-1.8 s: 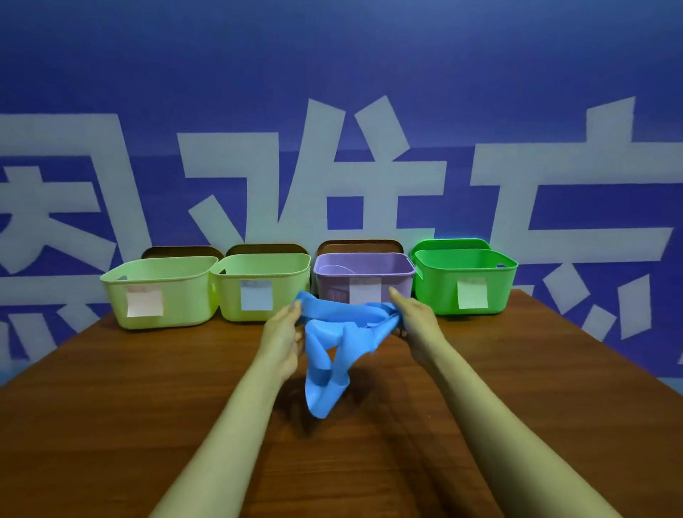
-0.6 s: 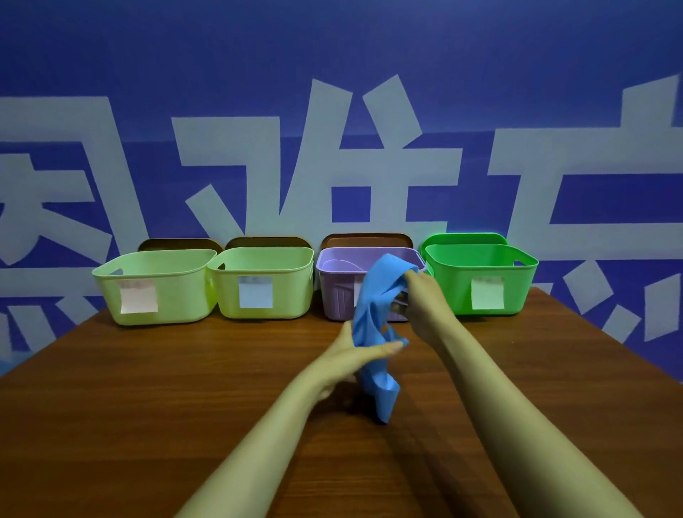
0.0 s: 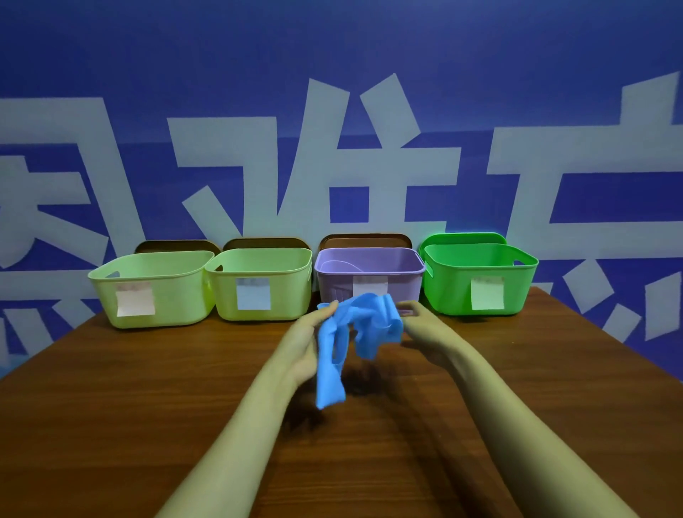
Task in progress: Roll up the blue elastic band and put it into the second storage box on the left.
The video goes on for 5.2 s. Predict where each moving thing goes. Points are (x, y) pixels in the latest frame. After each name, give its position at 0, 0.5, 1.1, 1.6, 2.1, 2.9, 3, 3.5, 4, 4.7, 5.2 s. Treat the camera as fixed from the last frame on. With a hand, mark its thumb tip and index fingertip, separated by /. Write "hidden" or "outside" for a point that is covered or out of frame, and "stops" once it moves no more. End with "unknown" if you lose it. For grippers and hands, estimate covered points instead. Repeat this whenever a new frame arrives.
blue elastic band: (350, 326) (355, 331) (369, 314) (391, 345) (359, 318) (348, 303) (380, 309) (385, 294) (342, 306) (348, 358) (347, 279)
blue elastic band: (352, 340) (356, 352) (387, 341) (392, 367) (356, 390) (387, 397) stops
left hand: (341, 306)/(358, 307) (332, 303)/(336, 311) (311, 314)/(315, 315) (379, 328)/(373, 311) (336, 300)/(340, 309) (326, 255)/(327, 264) (348, 275)/(328, 280) (350, 304)/(361, 300) (347, 254)/(349, 235) (357, 283)/(366, 278) (358, 365)/(347, 332)
right hand: (384, 322)/(388, 307) (364, 316)/(373, 318) (415, 279)/(423, 300) (373, 274)/(381, 292) (403, 291)/(404, 298) (386, 273)/(387, 281) (400, 263)/(400, 270) (414, 268)/(412, 277) (367, 247)/(365, 236) (346, 268)/(338, 257) (361, 211)/(356, 206)

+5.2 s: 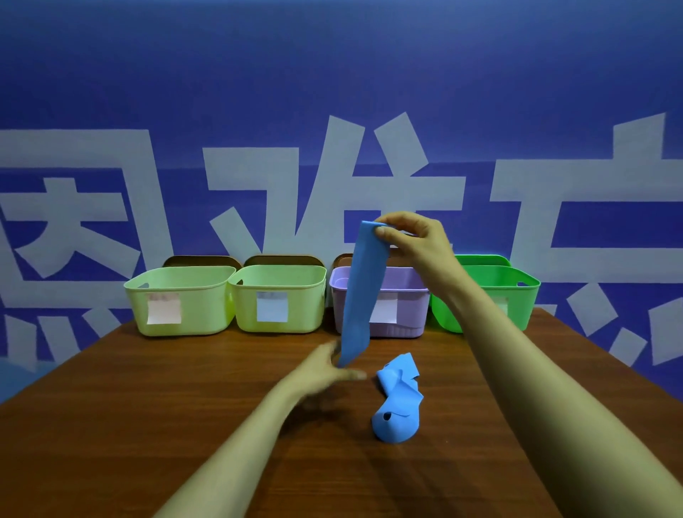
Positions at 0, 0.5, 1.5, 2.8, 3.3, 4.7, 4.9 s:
blue elastic band: (364, 290) (353, 372) (341, 368) (358, 461) (359, 449) (357, 442) (357, 441)
left hand: (371, 370)/(361, 342) (354, 339)/(364, 334) (346, 375)/(349, 370) (339, 363)/(342, 361) (345, 351)/(349, 357) (344, 357)/(341, 352) (346, 359)/(342, 352)
right hand: (377, 232)/(373, 228) (355, 251)/(353, 248) (360, 285)/(358, 281) (349, 364)/(350, 362) (350, 359)/(349, 358) (351, 355)/(349, 350) (351, 358)/(349, 356)

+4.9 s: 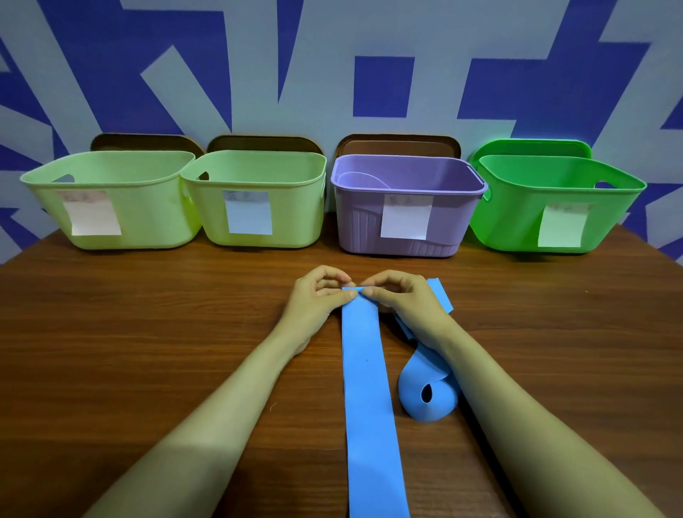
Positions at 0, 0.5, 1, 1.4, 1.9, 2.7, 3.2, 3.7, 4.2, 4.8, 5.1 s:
blue elastic band: (369, 399) (370, 397) (369, 391) (369, 388) (367, 380) (364, 374) (363, 361) (363, 359) (362, 346) (360, 343) (359, 337)

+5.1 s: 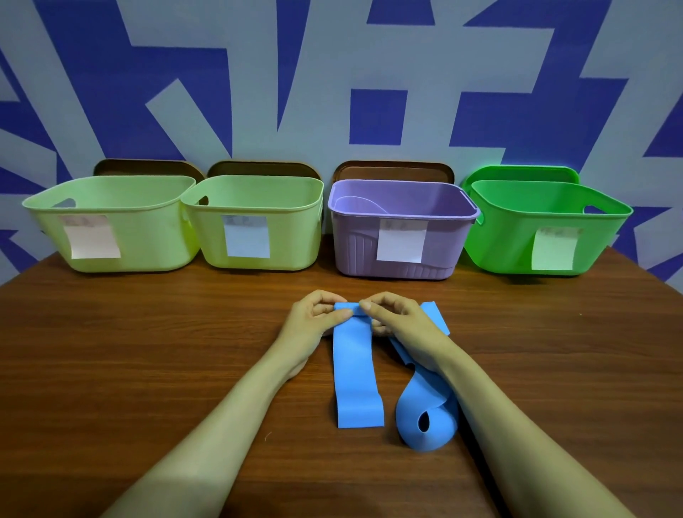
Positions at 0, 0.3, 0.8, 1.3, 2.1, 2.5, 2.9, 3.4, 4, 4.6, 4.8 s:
blue elastic band: (355, 362) (353, 352) (359, 352) (357, 348) (362, 336) (362, 332) (362, 334) (359, 336) (362, 320) (359, 315) (359, 314)
left hand: (351, 311)/(348, 302) (356, 317)/(347, 300) (359, 315)/(348, 307) (355, 316)/(345, 302) (359, 316)/(346, 302) (361, 323)/(349, 302) (361, 326)/(352, 306) (355, 310)/(352, 303) (360, 317)/(354, 304) stops
right hand: (360, 303)/(355, 308) (364, 306)/(359, 304) (362, 322)/(360, 304) (361, 307)/(357, 309) (364, 321)/(366, 303) (367, 304)/(366, 292) (365, 311)/(365, 297) (362, 324)/(364, 305) (366, 310)/(364, 295) (365, 307)/(364, 288) (364, 304)/(358, 302)

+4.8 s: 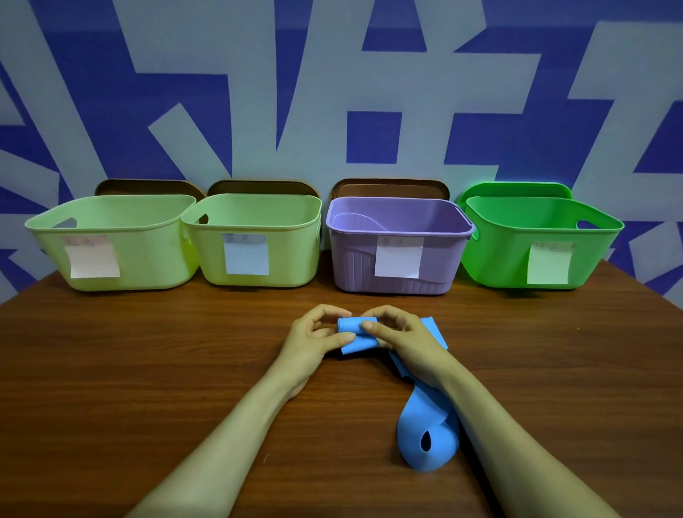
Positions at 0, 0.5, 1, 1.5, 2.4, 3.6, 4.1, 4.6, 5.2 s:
blue elastic band: (357, 332) (358, 328) (357, 320) (356, 328) (272, 133) (243, 249) (245, 252) (245, 243) (245, 243)
left hand: (355, 335)/(351, 313) (357, 340)/(351, 318) (354, 330)/(351, 315) (357, 338)/(355, 317) (269, 135)/(260, 131) (226, 243)/(232, 237) (233, 243)/(238, 236) (229, 237)/(234, 229) (317, 136)/(322, 129)
right hand: (362, 322)/(357, 320) (363, 331)/(361, 317) (360, 327)/(363, 308) (363, 321)/(360, 309) (276, 126)/(279, 118) (241, 246)/(247, 248) (241, 248)/(251, 252) (264, 235)/(260, 233) (371, 111)/(367, 109)

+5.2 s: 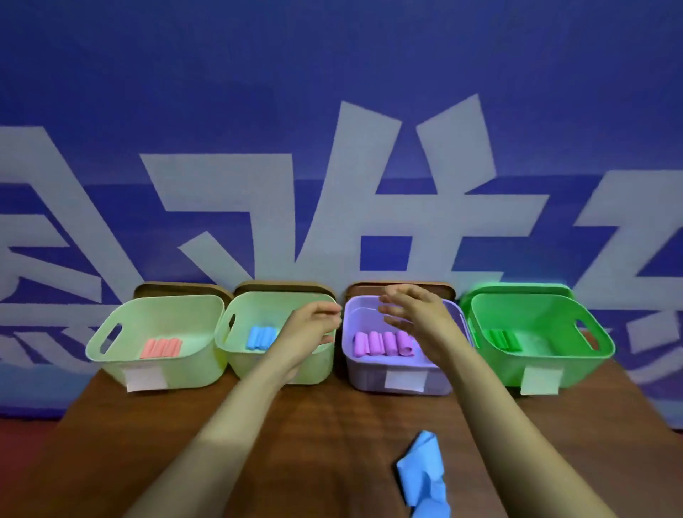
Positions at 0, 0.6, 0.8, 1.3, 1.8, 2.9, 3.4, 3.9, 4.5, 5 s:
blue elastic band: (424, 475) (407, 475) (408, 460) (412, 463) (415, 431) (402, 420) (407, 391) (428, 486) outside (401, 516)
left hand: (339, 320)/(343, 309) (427, 517)/(411, 481) outside/(411, 516) outside outside outside outside/(419, 493) outside (397, 473)/(397, 464) (396, 468)/(398, 462)
right hand: (386, 293)/(383, 293) (422, 481)/(427, 454) (424, 490)/(424, 487) outside outside outside outside outside (405, 470)/(403, 472) (405, 469)/(403, 470)

